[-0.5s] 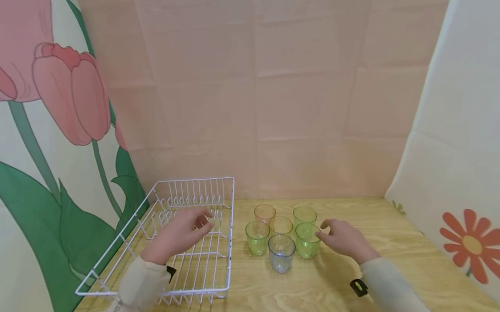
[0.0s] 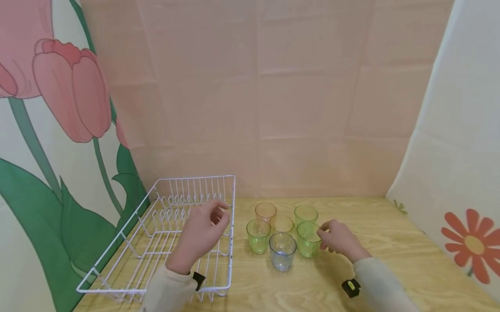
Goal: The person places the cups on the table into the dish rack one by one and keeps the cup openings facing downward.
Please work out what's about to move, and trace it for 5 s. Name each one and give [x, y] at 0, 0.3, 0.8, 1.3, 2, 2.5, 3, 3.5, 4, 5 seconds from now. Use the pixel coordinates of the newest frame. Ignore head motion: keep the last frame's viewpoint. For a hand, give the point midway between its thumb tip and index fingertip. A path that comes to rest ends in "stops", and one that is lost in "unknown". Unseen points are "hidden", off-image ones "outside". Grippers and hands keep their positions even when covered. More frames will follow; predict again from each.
green translucent cup: [309, 239] [312, 236] [301, 223] [275, 227] [273, 232] [275, 238] [272, 237] [271, 234] [270, 234] [266, 239]
left hand: [242, 213] [247, 216] [264, 218] [276, 216] [277, 222] [281, 228] [278, 220] [278, 220] [278, 224] [280, 226]
right hand: [332, 232] [336, 227] [326, 216] [299, 224] [296, 217] [295, 216] [291, 221] [290, 221] [288, 225] [283, 240]

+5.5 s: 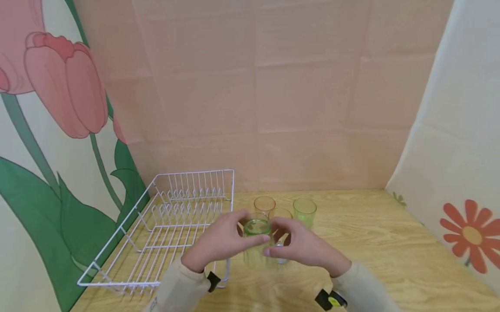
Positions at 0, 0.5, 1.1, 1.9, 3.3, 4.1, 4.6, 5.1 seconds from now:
green translucent cup: [258, 243] [230, 228] [184, 213] [163, 221] stops
blue translucent cup: [281, 248] [281, 248] [281, 248] [281, 248] [281, 248] [280, 244] [280, 244] [279, 237]
left hand: [274, 236] [248, 219] [194, 206] [175, 216] [178, 209] [247, 244] [258, 232] [263, 222]
right hand: [275, 242] [279, 238] [286, 237] [287, 237] [301, 231] [303, 237] [303, 238] [303, 231]

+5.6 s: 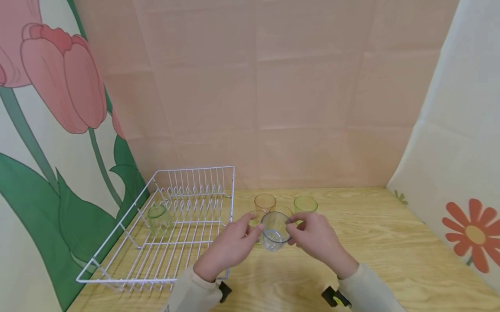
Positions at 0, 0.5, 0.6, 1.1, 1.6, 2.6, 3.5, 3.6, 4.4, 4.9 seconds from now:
blue translucent cup: [275, 231] [273, 231] [273, 232] [275, 236] [273, 237] [271, 232] [268, 234] [267, 235] [265, 238] [247, 226]
left hand: [275, 218] [276, 226] [276, 226] [277, 230] [278, 227] [278, 232] [275, 223] [276, 223] [278, 226] [258, 216]
right hand: [300, 225] [295, 223] [294, 221] [296, 217] [293, 219] [288, 227] [286, 231] stops

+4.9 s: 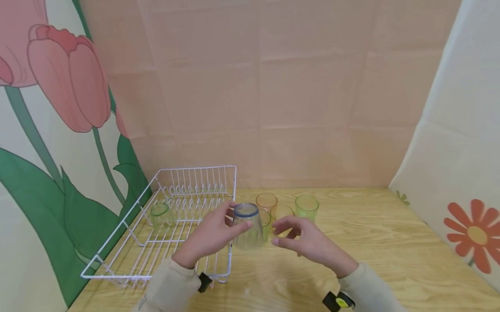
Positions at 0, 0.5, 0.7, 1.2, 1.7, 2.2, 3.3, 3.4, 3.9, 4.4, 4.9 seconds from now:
blue translucent cup: [248, 225] [203, 200] [192, 204] [188, 213] [187, 215] stops
left hand: [259, 215] [213, 193] [204, 198] [198, 211] [196, 208] [195, 213] [215, 229] [224, 235] [247, 238] [244, 225] [247, 227]
right hand: [285, 233] [286, 234] [287, 235] [288, 236] [288, 238] [287, 239] [316, 218] [319, 214] [331, 203] [329, 208] [330, 208]

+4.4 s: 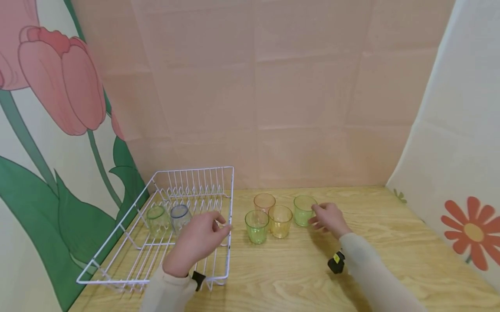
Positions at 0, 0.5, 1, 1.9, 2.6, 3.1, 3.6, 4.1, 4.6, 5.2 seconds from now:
green translucent cup: [305, 211] [306, 211] [305, 204] [278, 215] [269, 222] [271, 222] [275, 229] [275, 233] [269, 232] [270, 231]
left hand: [242, 226] [245, 228] [247, 225] [268, 211] [269, 214] [272, 217] [277, 221] [276, 219] [273, 221] [276, 227]
right hand: [327, 208] [329, 208] [329, 200] [302, 210] [293, 217] [296, 209] [297, 209] [294, 215] [290, 219] [288, 222]

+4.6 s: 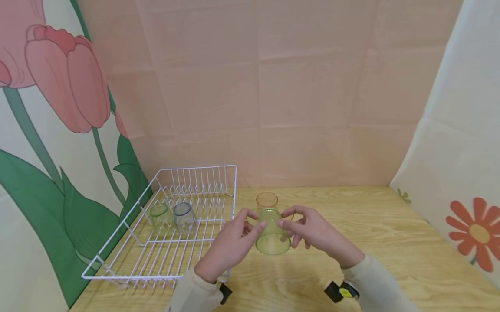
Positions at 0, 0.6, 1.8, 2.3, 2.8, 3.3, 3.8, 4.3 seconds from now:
green translucent cup: [272, 231] [273, 231] [269, 233] [266, 235] [263, 236] [246, 225] [215, 205] [211, 210]
left hand: [276, 220] [279, 226] [275, 223] [277, 227] [276, 225] [259, 217] [226, 200] [222, 210]
right hand: [292, 218] [290, 222] [286, 226] [284, 229] [281, 232] [283, 236] stops

